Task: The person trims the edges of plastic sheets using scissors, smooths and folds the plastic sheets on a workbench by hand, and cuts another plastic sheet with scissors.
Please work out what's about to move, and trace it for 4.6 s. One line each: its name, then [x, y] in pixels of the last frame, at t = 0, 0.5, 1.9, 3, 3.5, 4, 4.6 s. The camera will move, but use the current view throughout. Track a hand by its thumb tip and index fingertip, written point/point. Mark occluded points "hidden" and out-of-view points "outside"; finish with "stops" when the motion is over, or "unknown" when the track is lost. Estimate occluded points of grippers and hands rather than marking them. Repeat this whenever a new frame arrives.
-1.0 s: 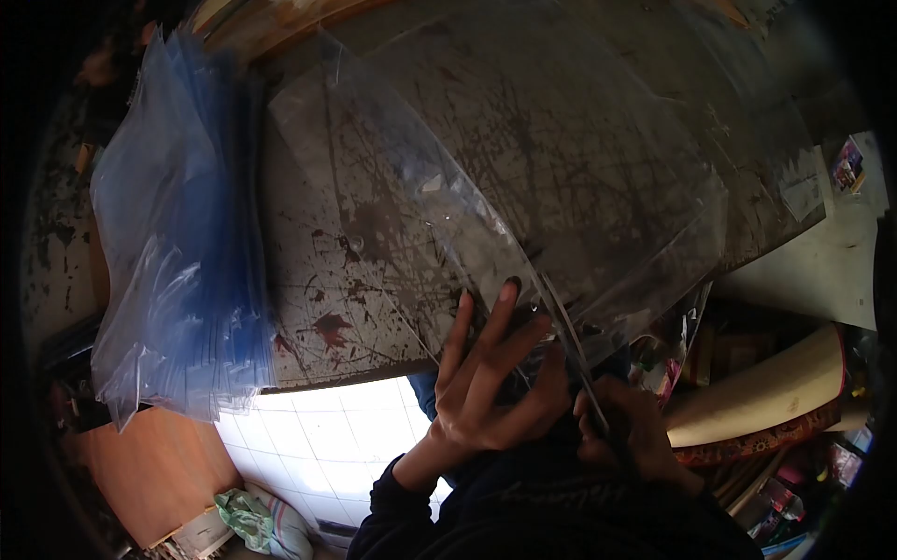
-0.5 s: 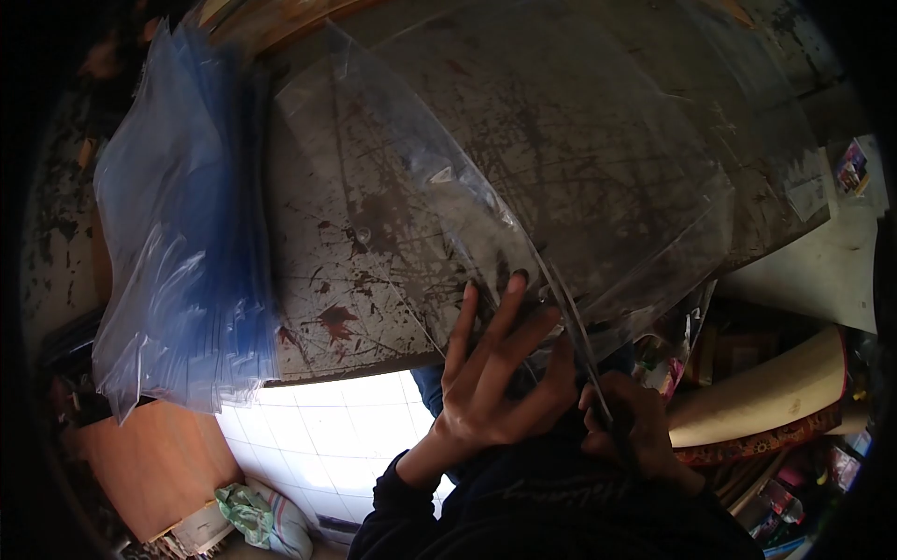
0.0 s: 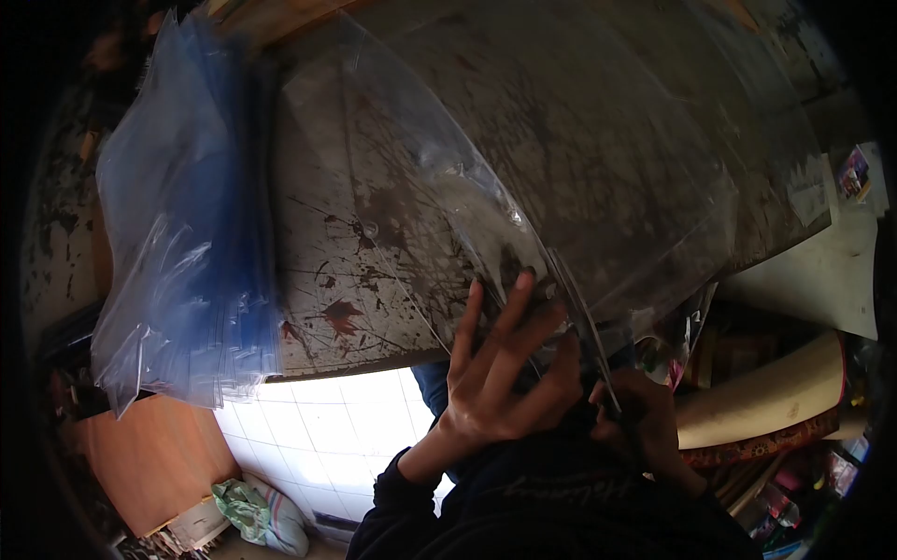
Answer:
black-handled scissors: [610, 392] [614, 381] [668, 395] [706, 362] [707, 276] [712, 351] [684, 336]
clear plastic sheet cover: [554, 175] [553, 159] [565, 153] [618, 102] [537, 157] [521, 157] [520, 140]
left hand: [558, 359]/[567, 346] [557, 357]/[580, 330] [455, 191]/[444, 174] [483, 263]/[485, 159] [607, 356]/[636, 331] [669, 287]/[646, 200] [640, 289]/[668, 248]
right hand: [577, 439]/[595, 398] [585, 427]/[598, 394] [660, 434]/[666, 401] [712, 403]/[677, 383] [729, 283]/[677, 297] [721, 389]/[679, 362] [666, 391]/[664, 356]

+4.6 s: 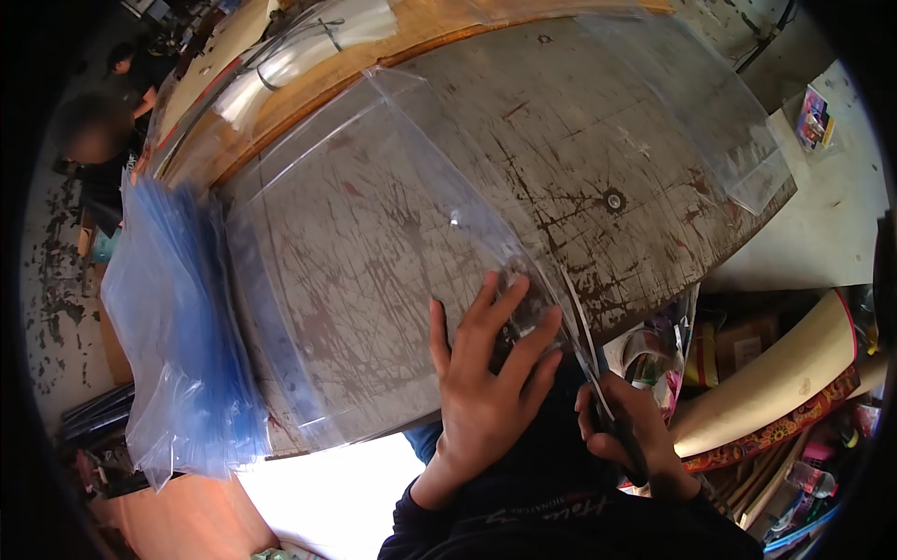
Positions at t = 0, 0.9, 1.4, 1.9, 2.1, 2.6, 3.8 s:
black-handled scissors: [598, 391] [587, 369] [583, 375] [577, 375] [585, 371] [584, 384] [587, 379]
clear plastic sheet cover: [392, 259] [364, 251] [365, 252] [364, 251] [372, 251] stops
right hand: [577, 447]/[582, 411] [570, 429]/[571, 396] [582, 419]/[561, 395] [607, 419]/[561, 400] [597, 426]/[567, 394] [575, 445]/[562, 400] [586, 429]/[568, 398]

